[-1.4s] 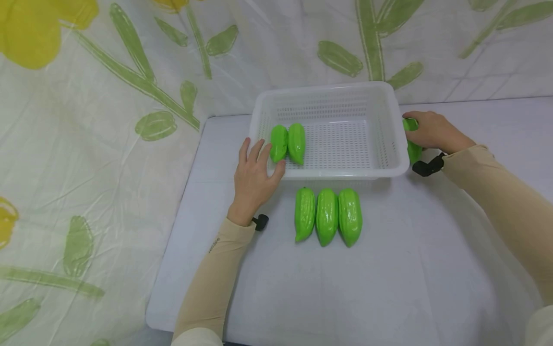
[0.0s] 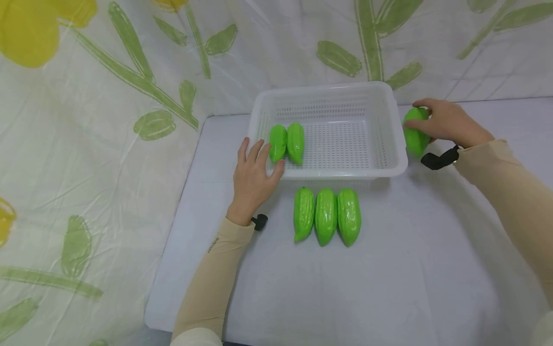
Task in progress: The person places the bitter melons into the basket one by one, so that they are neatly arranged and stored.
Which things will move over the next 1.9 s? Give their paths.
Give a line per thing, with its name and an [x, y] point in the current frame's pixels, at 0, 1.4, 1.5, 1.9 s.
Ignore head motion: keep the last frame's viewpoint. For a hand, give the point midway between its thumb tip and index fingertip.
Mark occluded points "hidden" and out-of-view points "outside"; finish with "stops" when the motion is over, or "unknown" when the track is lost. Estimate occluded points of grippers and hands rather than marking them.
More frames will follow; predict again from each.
green bitter melon: [416, 132] [416, 109] [413, 109] [396, 106]
right hand: [407, 114] [404, 88] [401, 87] [384, 85]

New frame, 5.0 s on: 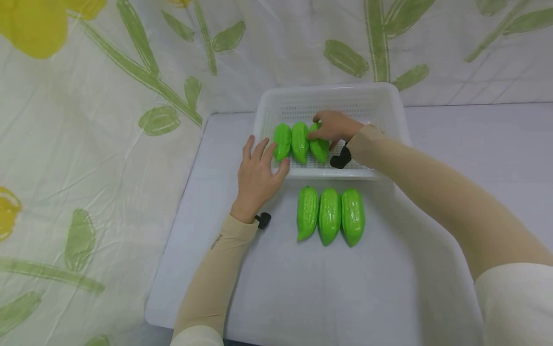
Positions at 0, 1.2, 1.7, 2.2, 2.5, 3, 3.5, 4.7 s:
right hand: [307, 130] [309, 126] [313, 115] [322, 111] [331, 112] [345, 132] [348, 163] [343, 206]

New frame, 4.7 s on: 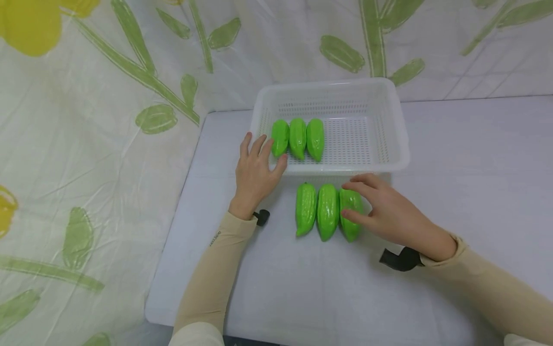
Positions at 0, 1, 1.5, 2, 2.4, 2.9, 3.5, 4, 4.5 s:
green bitter melon: [350, 211] [350, 212] [350, 212] [351, 213] [352, 215] [351, 207] [343, 170] [335, 151] [332, 138]
right hand: [340, 201] [337, 200] [339, 199] [339, 199] [339, 200] [338, 194] [330, 155] [322, 138] [319, 122]

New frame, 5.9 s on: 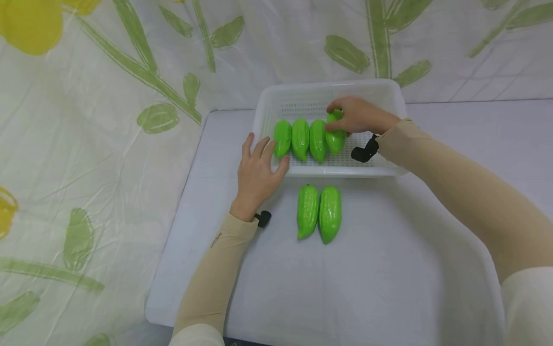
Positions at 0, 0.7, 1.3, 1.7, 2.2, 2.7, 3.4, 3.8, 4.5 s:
right hand: [323, 120] [322, 130] [322, 129] [323, 126] [333, 109] [340, 112] [343, 144] [343, 157] [331, 197]

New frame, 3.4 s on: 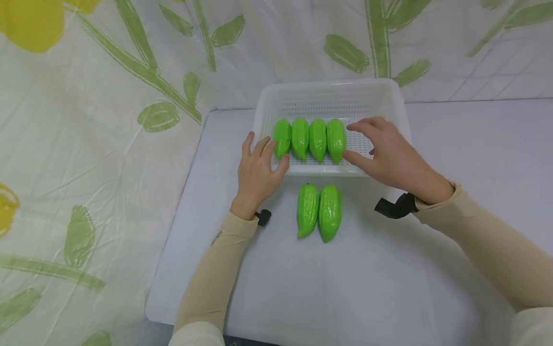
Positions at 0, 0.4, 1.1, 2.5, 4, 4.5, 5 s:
green bitter melon: [329, 212] [329, 212] [329, 212] [328, 213] [338, 212] [349, 187] [359, 159]
right hand: [342, 142] [343, 155] [331, 195] [317, 205] [325, 208] [335, 184] [347, 153]

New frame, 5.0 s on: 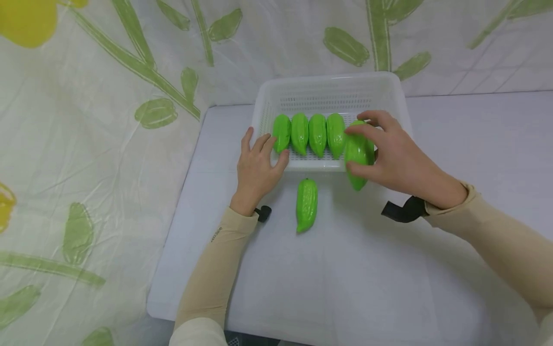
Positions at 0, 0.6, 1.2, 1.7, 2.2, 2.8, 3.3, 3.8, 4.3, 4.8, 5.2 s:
green bitter melon: [359, 155] [362, 132] [354, 125] [355, 128] [355, 134] stops
right hand: [347, 149] [350, 120] [341, 114] [340, 120] [340, 125] [339, 117] [339, 117] [343, 106] [351, 117] [367, 136] [372, 141]

